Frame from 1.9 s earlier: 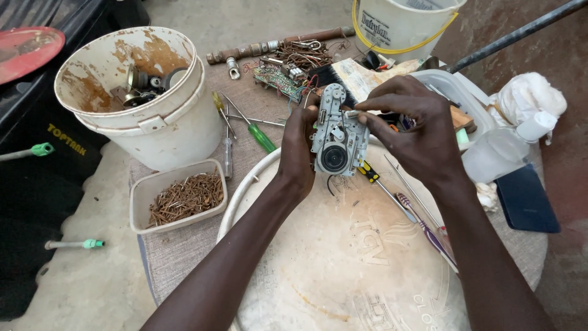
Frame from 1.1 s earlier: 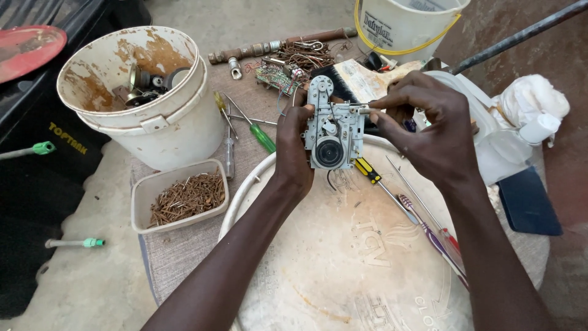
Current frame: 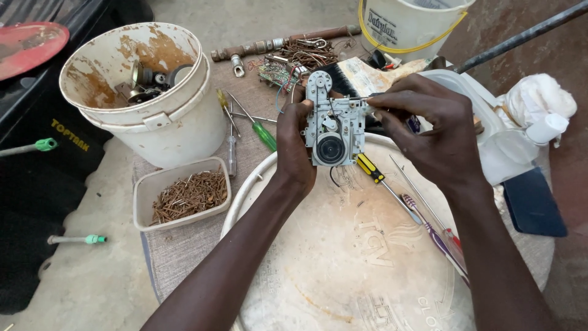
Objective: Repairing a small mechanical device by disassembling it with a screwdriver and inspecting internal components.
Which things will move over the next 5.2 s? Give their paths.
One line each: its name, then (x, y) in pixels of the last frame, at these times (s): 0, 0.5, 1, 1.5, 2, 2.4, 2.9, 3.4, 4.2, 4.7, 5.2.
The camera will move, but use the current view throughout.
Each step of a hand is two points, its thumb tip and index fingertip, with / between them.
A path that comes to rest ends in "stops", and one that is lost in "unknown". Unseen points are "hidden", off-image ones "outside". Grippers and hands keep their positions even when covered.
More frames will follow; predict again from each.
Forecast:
gray cassette mechanism with black wheel: (333, 125) (335, 127) (342, 129) (352, 141) stops
small metal lever piece: (366, 99) (380, 98) (374, 105) (367, 117) (365, 115) (364, 119) (363, 119) (366, 120) (367, 124) (365, 120) (365, 118)
left hand: (309, 104)/(325, 85) (313, 103)/(331, 88) (325, 107)/(339, 88) (340, 115)/(349, 91) (349, 118)/(354, 93) (355, 120)/(350, 95) (351, 119)/(353, 98) (359, 123)/(352, 95) (359, 121)/(358, 99) (353, 119)/(352, 99) (353, 118)/(350, 95)
right hand: (377, 108)/(369, 101) (392, 97)/(386, 91) (382, 104)/(378, 101) (380, 116)/(374, 114) (372, 118)/(370, 113) (372, 118)/(369, 117) (367, 122)/(368, 121) (377, 123)/(375, 123) (376, 125)/(375, 126) (386, 116)/(383, 110) (379, 120)/(376, 110)

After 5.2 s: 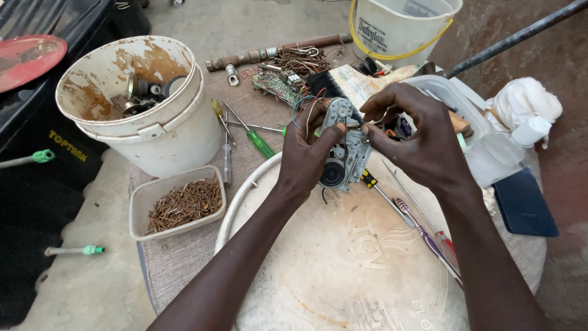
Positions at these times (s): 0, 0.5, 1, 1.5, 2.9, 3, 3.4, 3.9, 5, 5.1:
left hand: (343, 124)/(340, 102) (345, 126)/(347, 110) (345, 127)/(347, 106) (346, 133)/(350, 107) (348, 130)/(348, 105) (349, 130)/(350, 108) (349, 130)/(347, 105) (349, 129)/(347, 106) (341, 127)/(341, 109) (335, 127)/(338, 113)
right hand: (367, 126)/(363, 116) (357, 123)/(363, 122) (357, 127)/(358, 123) (364, 124)/(362, 127) (369, 130)/(366, 130) (368, 131)/(366, 131) (369, 131)/(365, 131) (367, 130)/(363, 132) (384, 118)/(375, 95) (400, 94)/(403, 80)

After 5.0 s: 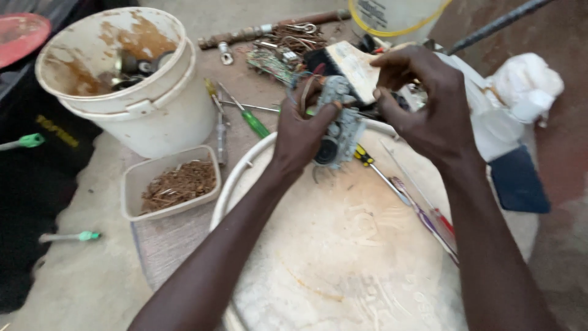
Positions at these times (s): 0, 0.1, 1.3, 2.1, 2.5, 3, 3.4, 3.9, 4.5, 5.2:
gray cassette mechanism with black wheel: (336, 123) (332, 122) (333, 132) (332, 136) (327, 133) stops
red-handled screwdriver: (420, 194) (420, 194) (425, 205) (460, 192) (381, 149) (375, 149) (377, 151) (378, 151) (384, 152) (390, 149)
small metal lever piece: (348, 99) (341, 99) (345, 109) (343, 114) (337, 110) stops
left hand: (337, 104)/(337, 84) (331, 103)/(335, 88) (336, 110)/(327, 114) (333, 115)/(319, 119) (328, 111)/(315, 117) (328, 110)/(315, 115) (328, 109)/(315, 116) (329, 113)/(321, 115) (328, 114)/(313, 119) (329, 114)/(325, 117)
right hand: (382, 92)/(373, 67) (399, 66)/(402, 50) (443, 224)/(448, 229) (518, 128)/(496, 142) (379, 97)/(374, 112) (372, 103)/(369, 117) (372, 104)/(369, 119) (377, 105)/(371, 118) (383, 107)/(377, 121) (396, 102)/(387, 116)

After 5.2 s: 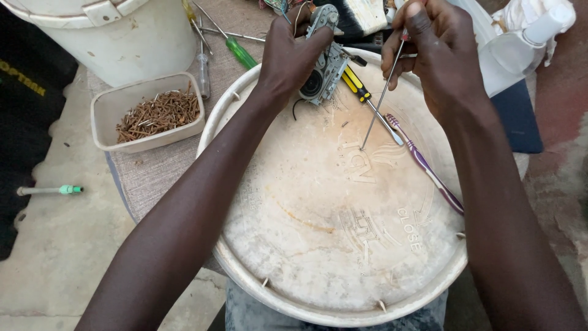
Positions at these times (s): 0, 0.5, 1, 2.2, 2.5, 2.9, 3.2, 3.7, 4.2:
red-handled screwdriver: (396, 63) (398, 61) (397, 60) (405, 58) (468, 11) outside outside outside outside
small metal lever piece: (338, 32) (338, 32) (338, 32) (338, 32) (344, 26) (346, 24) (342, 21) stops
left hand: (328, 31)/(323, 35) (327, 32)/(316, 38) (327, 31)/(322, 36) (329, 30)/(325, 33) (332, 27)/(313, 34) (335, 23)/(330, 25) (331, 20)/(328, 6) (328, 16)/(329, 7) (329, 15)/(328, 2)
right hand: (406, 6)/(394, 30) (411, 4)/(396, 27) (409, 6)/(395, 27) (421, 3)/(404, 27) outside outside outside outside outside

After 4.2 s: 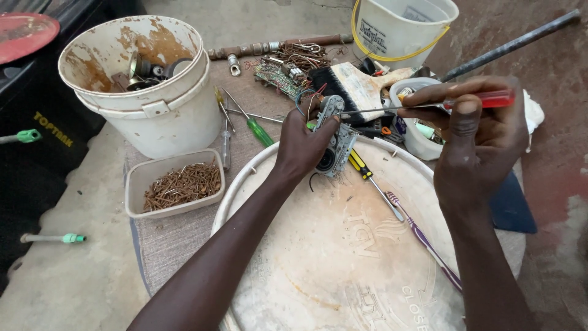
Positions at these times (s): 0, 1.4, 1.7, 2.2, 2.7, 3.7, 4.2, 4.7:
gray cassette mechanism with black wheel: (334, 137) (324, 127) (322, 129) (324, 132) (321, 131) (322, 127) (321, 127) (321, 132)
red-handled screwdriver: (428, 107) (400, 129) (404, 149) (398, 143) (396, 134) (394, 138) (390, 141) (388, 143)
left hand: (337, 115)/(337, 103) (325, 110)/(325, 97) (327, 115)/(325, 106) (326, 117)/(323, 113) (325, 115)/(323, 109) (325, 111)/(320, 104) (323, 113)/(319, 109) (325, 116)/(322, 108)
right hand: (467, 92)/(458, 91) (407, 131)/(415, 120) (422, 147)/(425, 148) (418, 154)/(424, 151) (419, 137)/(427, 136) (406, 155)/(429, 130) (408, 156)/(416, 141) (403, 151)/(416, 148)

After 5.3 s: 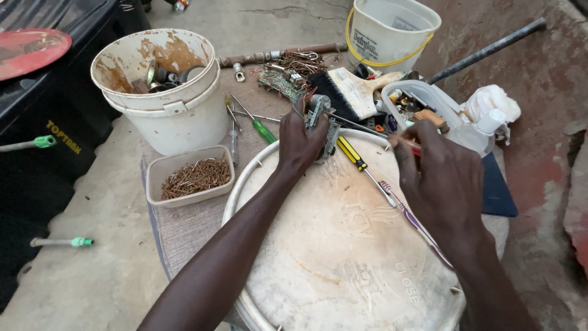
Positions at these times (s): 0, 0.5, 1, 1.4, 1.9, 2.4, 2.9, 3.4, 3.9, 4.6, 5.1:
red-handled screwdriver: (382, 135) (384, 135) (381, 133) (382, 133) (382, 134) (380, 132) (379, 130) (378, 136) (381, 135) (382, 130) (433, 94)
left hand: (323, 114)/(321, 105) (324, 117)/(317, 117) (327, 115)/(323, 109) (326, 115)/(323, 108) (324, 114)/(320, 107) (326, 115)/(319, 110) (323, 115)/(317, 107) (322, 116)/(317, 111) (323, 116)/(318, 110) (324, 116)/(319, 111) (322, 103)/(307, 89)
right hand: (395, 140)/(409, 143) (392, 142)/(403, 131) (392, 133)/(411, 143) (395, 126)/(420, 151) (391, 144)/(400, 129) (392, 133)/(412, 138) (394, 120)/(414, 141) (384, 136)/(408, 146) (390, 151)/(401, 127) (394, 137)/(389, 130) (490, 49)/(474, 77)

